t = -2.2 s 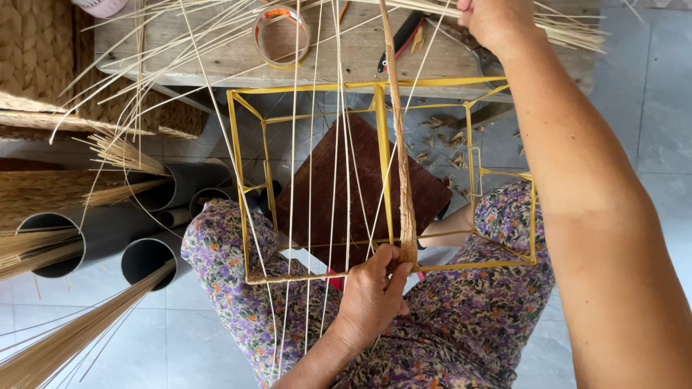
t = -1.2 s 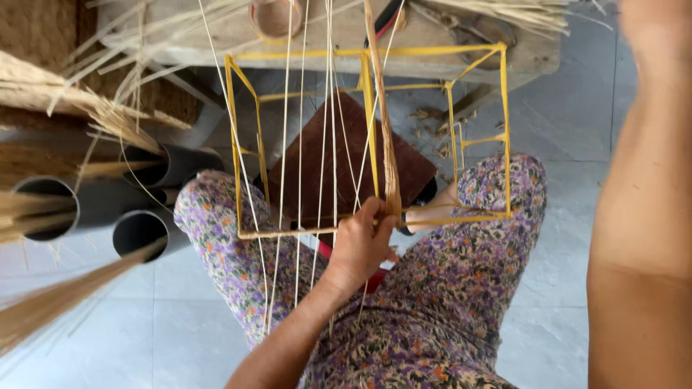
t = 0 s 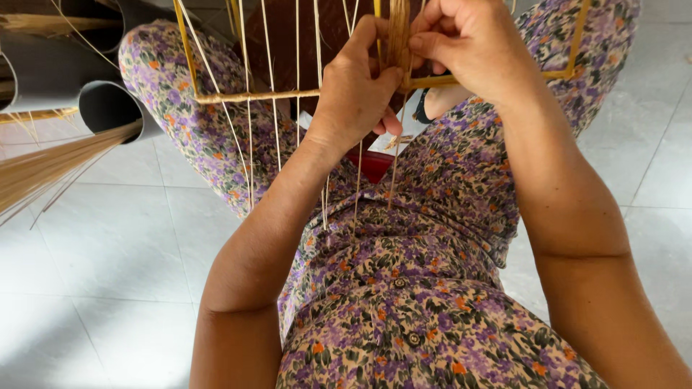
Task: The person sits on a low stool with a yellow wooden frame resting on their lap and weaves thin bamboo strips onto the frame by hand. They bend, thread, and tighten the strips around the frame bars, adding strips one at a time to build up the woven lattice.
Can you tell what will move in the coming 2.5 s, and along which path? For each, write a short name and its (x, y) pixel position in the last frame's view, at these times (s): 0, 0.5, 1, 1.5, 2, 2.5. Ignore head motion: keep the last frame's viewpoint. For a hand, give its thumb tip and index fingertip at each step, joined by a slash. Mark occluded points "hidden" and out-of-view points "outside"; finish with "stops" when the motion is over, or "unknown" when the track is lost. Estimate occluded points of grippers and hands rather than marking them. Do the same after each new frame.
yellow box frame: (378, 16) (379, 32) (376, 17) (372, 2) outside outside
flat brown fibre strip: (399, 27) (398, 40) (393, 29) (392, 16) (380, 10) (449, 153)
thin bamboo strip: (412, 43) (412, 46) (409, 41) (411, 25) (411, 14) (405, 9)
left hand: (398, 72)/(394, 38) (394, 73)/(383, 15) (388, 76)/outside (395, 64)/outside (406, 88)/(404, 78) (410, 95)/(407, 73)
right hand: (413, 43)/(414, 38) (406, 63)/(413, 65) (424, 101)/(411, 102) (386, 81)/(382, 45) (410, 81)/(408, 83) (462, 89)/(448, 104)

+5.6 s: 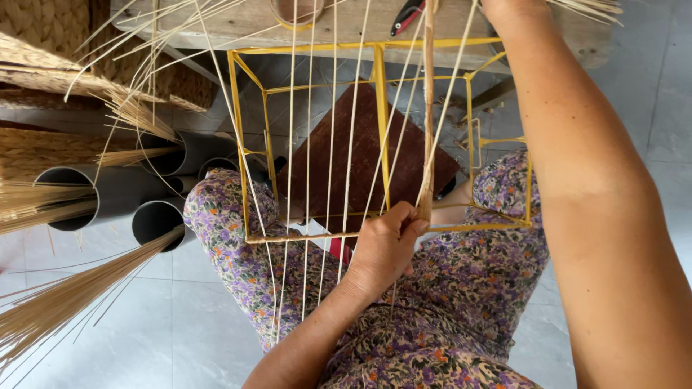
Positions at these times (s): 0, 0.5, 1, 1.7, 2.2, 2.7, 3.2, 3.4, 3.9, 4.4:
yellow box frame: (382, 140) (381, 132) (376, 154) (378, 162) (375, 166) (375, 162) (375, 157) (377, 153) (378, 153) (375, 148)
flat brown fibre strip: (428, 97) (433, 120) (415, 164) (418, 172) (412, 179) (405, 164) (392, 154) (416, 180) (469, 159) (450, 154)
thin bamboo strip: (403, 130) (392, 123) (408, 160) (407, 164) (403, 170) (404, 166) (406, 160) (409, 162) (413, 158) (416, 152)
thin bamboo strip: hidden hidden (445, 167) (420, 224) (424, 223) (417, 190) (422, 175) (408, 158) (409, 158) (406, 151)
left hand: (423, 224)/(418, 229) (423, 212)/(417, 214) (416, 200)/(411, 203) (414, 198)/(408, 197) (410, 197)/(399, 190) (410, 201)/(414, 190) (418, 199)/(418, 204) (418, 198)/(417, 206) (430, 208)/(415, 211) (425, 206)/(414, 209)

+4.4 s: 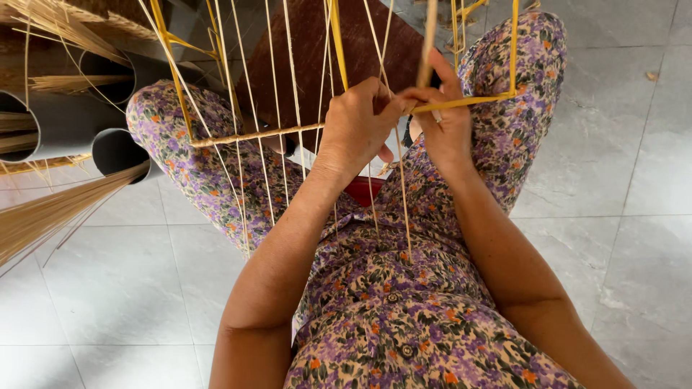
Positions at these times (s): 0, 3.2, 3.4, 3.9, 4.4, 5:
yellow box frame: (338, 38) (341, 42) (339, 45) (340, 52) (340, 64) (339, 55)
flat brown fibre strip: (429, 43) (421, 42) (414, 49) (416, 59) (407, 67) (394, 51)
thin bamboo strip: (386, 38) (369, 38) (371, 44) (373, 49) (371, 58) (369, 53)
thin bamboo strip: (375, 38) (400, 38) (396, 44) (399, 52) (396, 65) (400, 54)
thin bamboo strip: hidden (485, 41) (437, 45) (419, 89) (422, 88) (427, 72)
left hand: (402, 104)/(391, 110) (414, 107)/(410, 109) (411, 104)/(405, 107) (410, 99)/(404, 97) (407, 97)/(407, 88) (407, 101)/(419, 102)
right hand: (414, 107)/(406, 92) outside (434, 53)/(438, 51) (420, 144)/(416, 145) (412, 170)/(412, 176) (397, 105)/(396, 72)

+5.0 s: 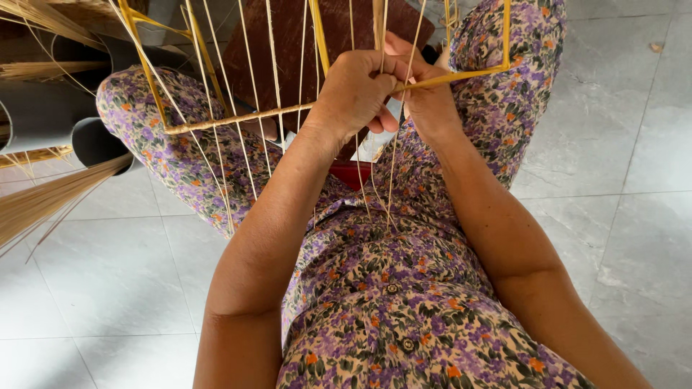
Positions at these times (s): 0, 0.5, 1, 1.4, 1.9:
flat brown fibre strip: (378, 24) (434, 99) (423, 19) (411, 27) (439, 101)
thin bamboo strip: (351, 27) (358, 24) (354, 21) (355, 22) (354, 11)
thin bamboo strip: (385, 27) (396, 23) (381, 17) (397, 23) (388, 12)
thin bamboo strip: (414, 45) (404, 29) (392, 17) (401, 26) (394, 19)
left hand: (394, 78)/(407, 79) (406, 68)/(406, 77) (416, 77)/(399, 82) (405, 76)/(398, 86) (394, 65)/(399, 71)
right hand: (384, 83)/(383, 48) (448, 103)/(438, 121) (521, 29)/(475, 43) (417, 98)/(420, 55) (451, 104)/(441, 116)

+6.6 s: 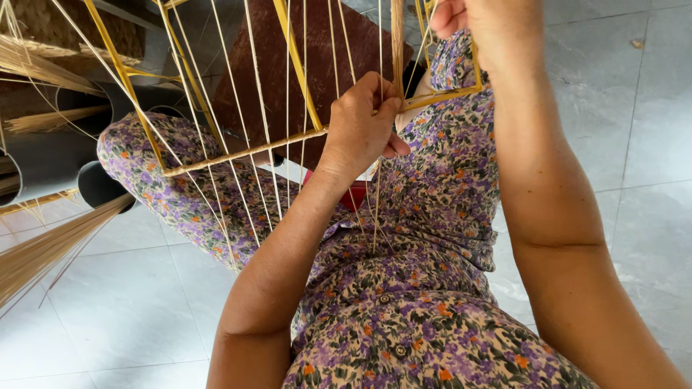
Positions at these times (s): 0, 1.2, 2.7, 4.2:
yellow box frame: (294, 52) (303, 74) (295, 52) (295, 56)
flat brown fibre strip: (397, 43) (398, 67) (392, 38) (422, 49)
thin bamboo strip: (333, 45) (337, 68) (331, 46) (331, 53)
thin bamboo strip: (347, 41) (351, 56) (346, 38) (351, 49)
thin bamboo strip: (381, 41) (386, 60) (382, 38) (393, 46)
thin bamboo strip: (425, 41) (407, 114) (431, 57) (401, 51)
left hand: (396, 99)/(395, 103) (398, 97)/(387, 86) (392, 95)/(387, 87) (410, 94)/(399, 107)
right hand: outside (417, 159)/(409, 175) (410, 88)/(405, 77) (424, 114)/(426, 73)

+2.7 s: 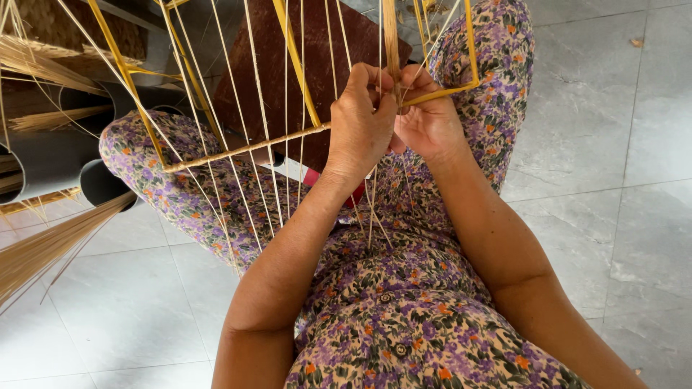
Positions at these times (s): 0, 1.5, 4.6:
flat brown fibre strip: (390, 38) (420, 49) (428, 34)
thin bamboo strip: (429, 56) (400, 51) (407, 27)
left hand: (390, 93)/(386, 86) (409, 93)/(398, 106) (424, 93)/(419, 97)
right hand: (409, 87)/(403, 76) (423, 113)/(424, 72) unknown

